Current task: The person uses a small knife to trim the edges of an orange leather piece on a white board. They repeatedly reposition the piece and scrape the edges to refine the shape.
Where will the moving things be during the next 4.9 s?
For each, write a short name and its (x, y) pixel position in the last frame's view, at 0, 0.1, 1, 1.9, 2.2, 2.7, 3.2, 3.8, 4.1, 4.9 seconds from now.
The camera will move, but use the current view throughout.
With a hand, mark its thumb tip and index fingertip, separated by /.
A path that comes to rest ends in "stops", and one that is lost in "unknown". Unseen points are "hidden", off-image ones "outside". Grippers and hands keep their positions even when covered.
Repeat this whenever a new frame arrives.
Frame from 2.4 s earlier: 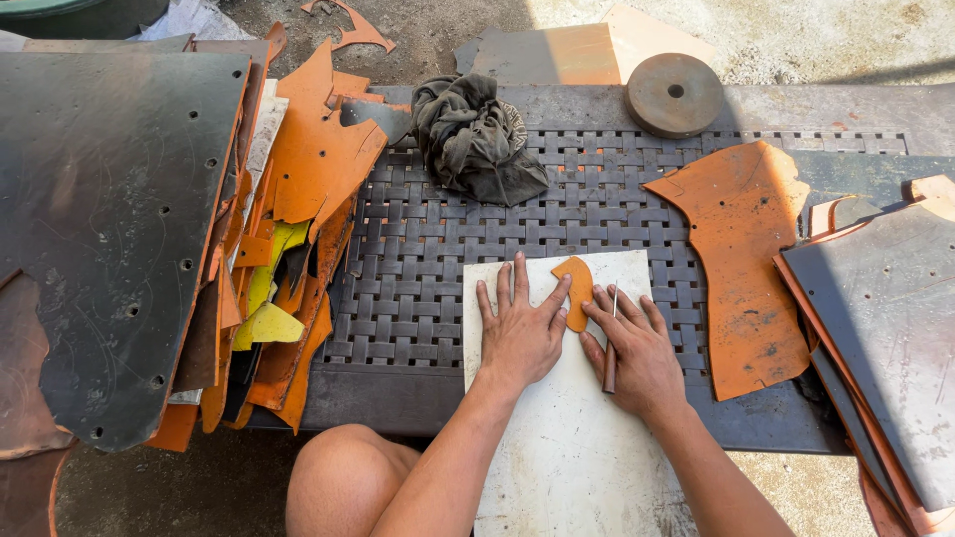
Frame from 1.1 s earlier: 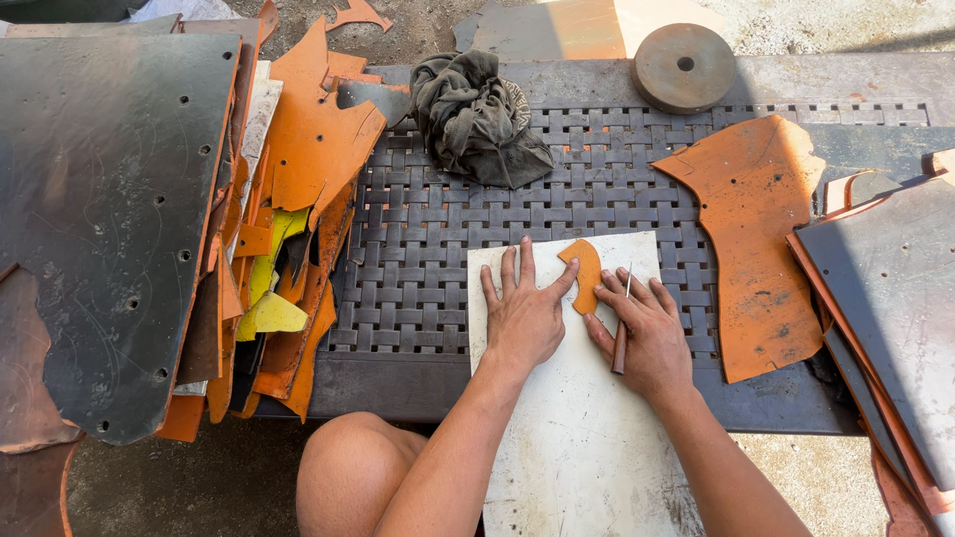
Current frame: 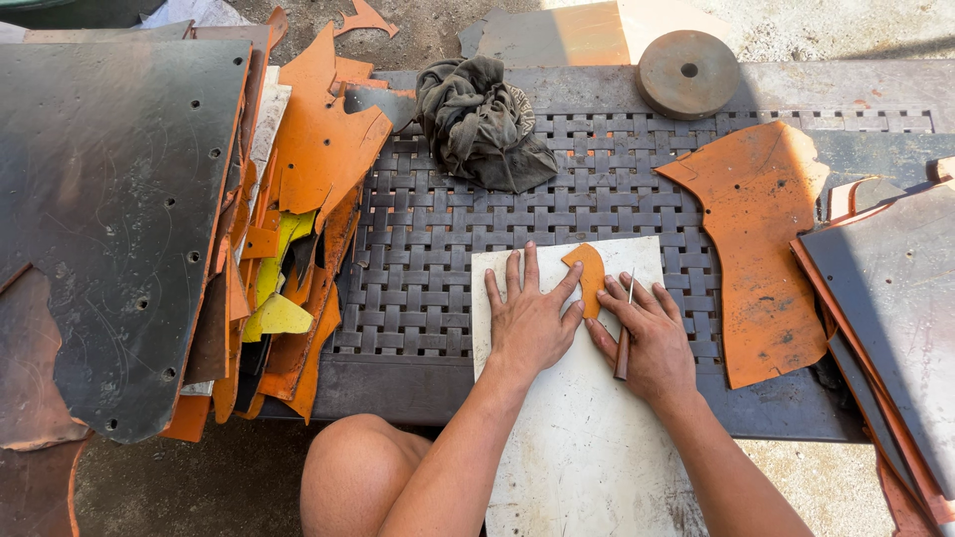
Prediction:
thin knife with brown handle: (625, 331) (625, 333) (625, 332) (648, 210) (653, 214) (649, 227) (645, 331) (600, 382) (599, 382) (733, 271)
left hand: (580, 304)/(581, 269) (582, 305)/(581, 268) (571, 309)/(583, 277) (564, 315)/(585, 279) (563, 315)/(583, 279) (568, 314)/(585, 278) (572, 313)/(586, 279) (592, 286)/(595, 288) (595, 287)/(600, 287) (620, 313)/(618, 308)
right hand: (588, 325)/(600, 299) (588, 325)/(600, 300) (590, 325)/(600, 297) (617, 199)/(611, 228) (618, 199)/(611, 228) (619, 208)/(613, 235) (629, 299)/(622, 320) (584, 352)/(589, 338) (578, 352)/(586, 346) (697, 231)/(670, 248)

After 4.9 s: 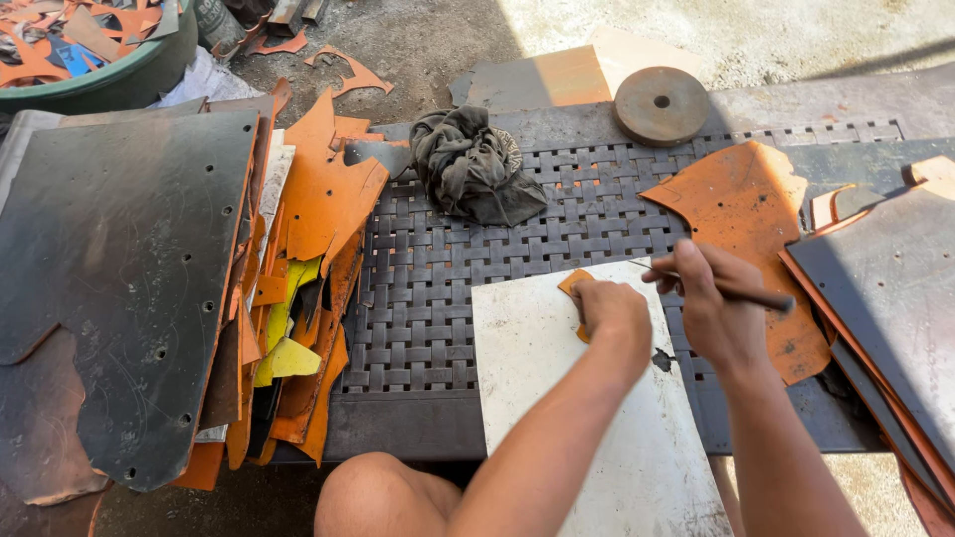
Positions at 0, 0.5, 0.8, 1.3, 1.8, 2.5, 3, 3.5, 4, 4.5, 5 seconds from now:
small curved orange template piece: (577, 298) (576, 319) (579, 324) (578, 327) (579, 306) (573, 302) (549, 359) (576, 350) (621, 303) stops
thin knife with brown handle: (713, 285) (569, 269) (571, 273) (555, 296) (581, 234) (668, 305) (663, 352) (657, 372) (644, 357) (641, 354) (641, 349)
left hand: (616, 332)/(613, 327) (603, 343)/(603, 336) (599, 342)/(600, 333) (593, 337)/(600, 324) (587, 338)/(593, 332) (601, 355)/(596, 352) (506, 385)/(522, 341) (580, 378)/(560, 331) (616, 324)/(608, 289) (613, 318)/(609, 286) (610, 317)/(608, 286)
right hand: (674, 249)/(653, 267) (542, 280)/(570, 297) (543, 288)/(570, 303) (526, 296)/(542, 287) (550, 233)/(564, 256) (633, 292)/(640, 286) (640, 336)/(652, 333) (634, 353)/(636, 333) (623, 343)/(631, 316) stops

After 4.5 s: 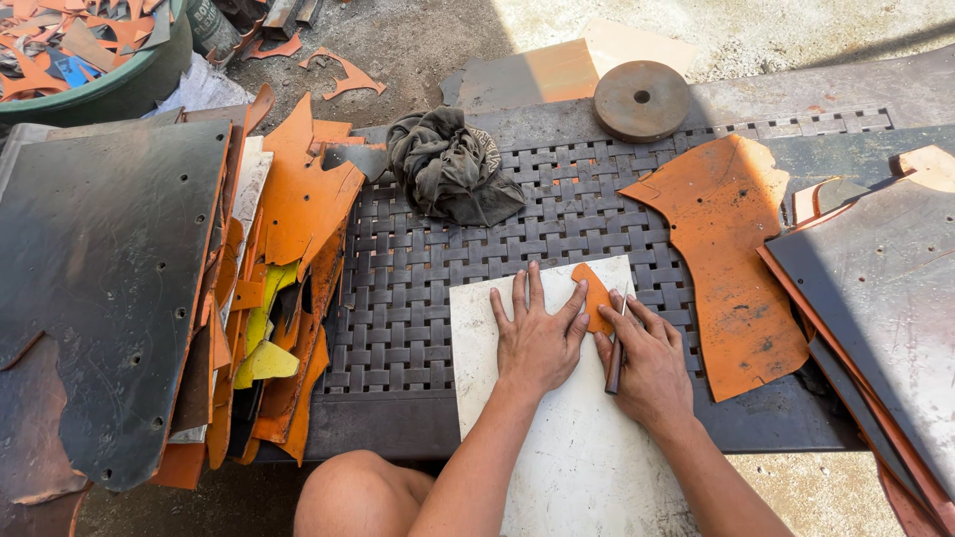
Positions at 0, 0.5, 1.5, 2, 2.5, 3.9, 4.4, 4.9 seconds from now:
small curved orange template piece: (595, 297) (594, 293) (594, 293) (598, 298) (602, 292) (612, 318) stops
thin knife with brown handle: (616, 349) (617, 345) (616, 345) (690, 294) (651, 251) (644, 368) (640, 364) (662, 361)
left hand: (588, 314)/(587, 282) (586, 313)/(586, 282) (580, 317)/(586, 282) (584, 319)/(588, 302) (579, 324)/(586, 280) (591, 316)/(591, 302) stops
right hand: (596, 336)/(604, 308) (595, 333)/(601, 310) (594, 335)/(599, 312) (649, 265)/(630, 276) (622, 237)/(613, 258) (616, 336)/(608, 354) (610, 332)/(606, 360) (647, 315)/(654, 347)

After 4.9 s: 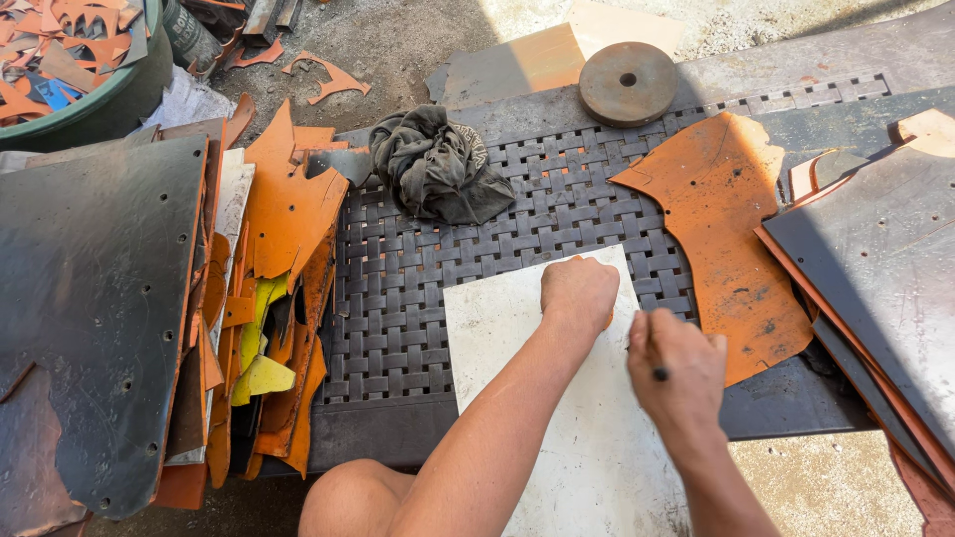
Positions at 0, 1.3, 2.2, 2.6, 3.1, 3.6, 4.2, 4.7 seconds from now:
small curved orange template piece: (609, 316) (583, 309) (587, 312) (586, 300) (585, 298) (584, 287) (495, 391) (490, 385)
thin knife with brown handle: (655, 358) (573, 260) (554, 267) (575, 221) (561, 220) (675, 262) (607, 413) (562, 380)
left hand: (587, 306)/(589, 302) (632, 346)/(618, 323) (633, 332)/(622, 319) (632, 331)/(615, 321) (633, 326)/(614, 320) (611, 356)/(607, 341) (505, 433)/(470, 386) (500, 432)/(467, 387)
right hand: (638, 312)/(646, 344) (543, 275)/(571, 293) (525, 273)/(547, 269) (540, 225)/(564, 252) (532, 224)/(565, 246) (628, 244)/(634, 254) (581, 387)/(589, 375) (552, 344)/(553, 304)

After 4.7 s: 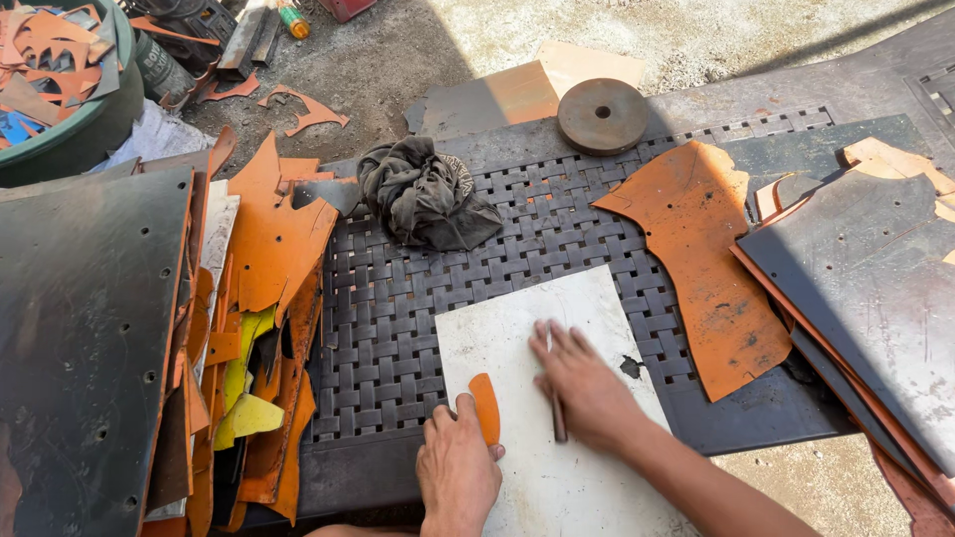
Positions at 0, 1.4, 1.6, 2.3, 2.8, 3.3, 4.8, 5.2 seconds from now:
small curved orange template piece: (485, 407) (480, 463) (479, 446) (480, 386) stops
thin knife with brown handle: (557, 398) (556, 477) (555, 426) (526, 411) stops
white rectangular board: (555, 421) (565, 428) (564, 392) (567, 374) stops
left hand: (497, 455)/(462, 410) (444, 466)/(455, 451) (448, 454)/(471, 435) (476, 425)/(464, 372) (471, 409)/(462, 367) (469, 410)/(462, 368) (453, 403)/(463, 369) (462, 405)/(463, 366)
right hand: (545, 362)/(543, 322) (532, 459)/(541, 417) (537, 412)/(543, 378) (489, 438)/(492, 370) (482, 434)/(487, 371) (483, 435)/(484, 375) stops

